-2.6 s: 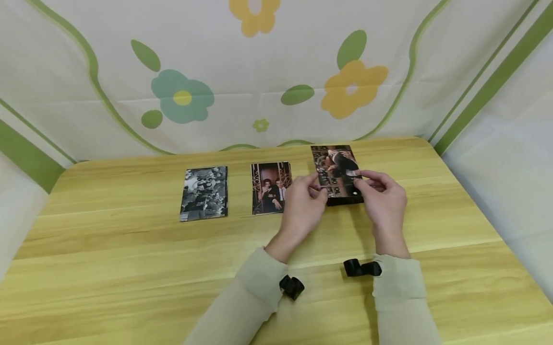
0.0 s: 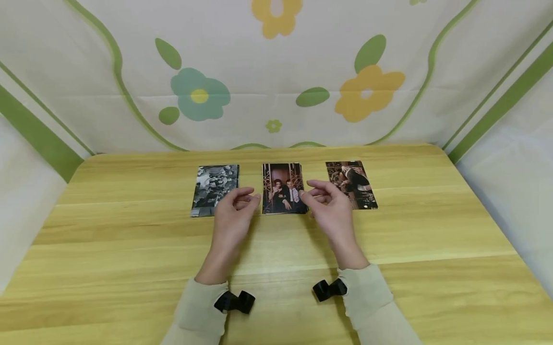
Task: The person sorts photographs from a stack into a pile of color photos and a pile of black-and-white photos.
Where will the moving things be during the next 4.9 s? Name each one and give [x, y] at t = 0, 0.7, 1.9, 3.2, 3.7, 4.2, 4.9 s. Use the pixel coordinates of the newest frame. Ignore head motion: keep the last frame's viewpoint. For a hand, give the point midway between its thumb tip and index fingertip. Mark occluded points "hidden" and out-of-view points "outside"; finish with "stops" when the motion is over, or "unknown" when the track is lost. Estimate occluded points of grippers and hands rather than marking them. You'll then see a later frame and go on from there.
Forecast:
color photo of two seated people: [283, 188] [283, 188] [283, 188] [284, 185] [284, 177] stops
left hand: [256, 195] [261, 199] [268, 200] [267, 198] [263, 190] stops

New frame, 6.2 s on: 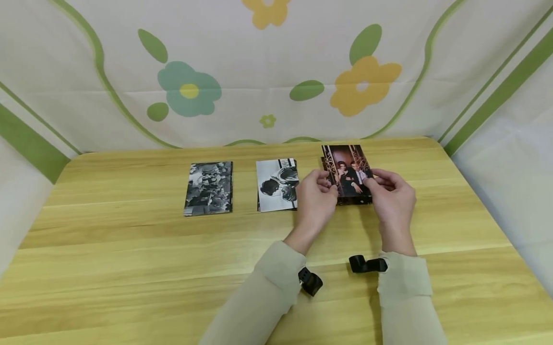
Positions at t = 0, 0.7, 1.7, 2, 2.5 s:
left hand: [335, 181] [335, 188] [319, 186] [283, 187] [249, 194]
right hand: [371, 175] [367, 184] [348, 175] [311, 178] [304, 180]

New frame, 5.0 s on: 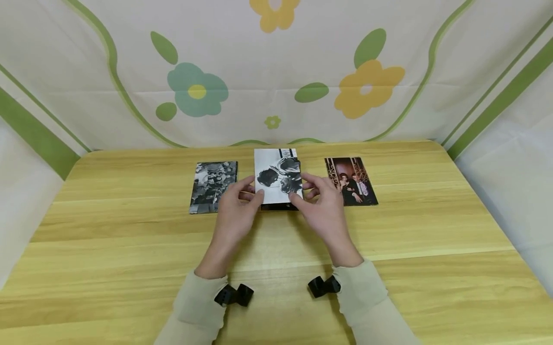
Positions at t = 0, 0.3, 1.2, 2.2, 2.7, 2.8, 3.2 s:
black-and-white photo of two people on a pale background: [278, 175] [255, 176] [212, 183] stops
left hand: [258, 185] [233, 185] [187, 193] [189, 197] [209, 183] [220, 181] [249, 187]
right hand: [295, 185] [273, 182] [227, 194] [228, 197] [244, 185] [253, 182] [293, 178]

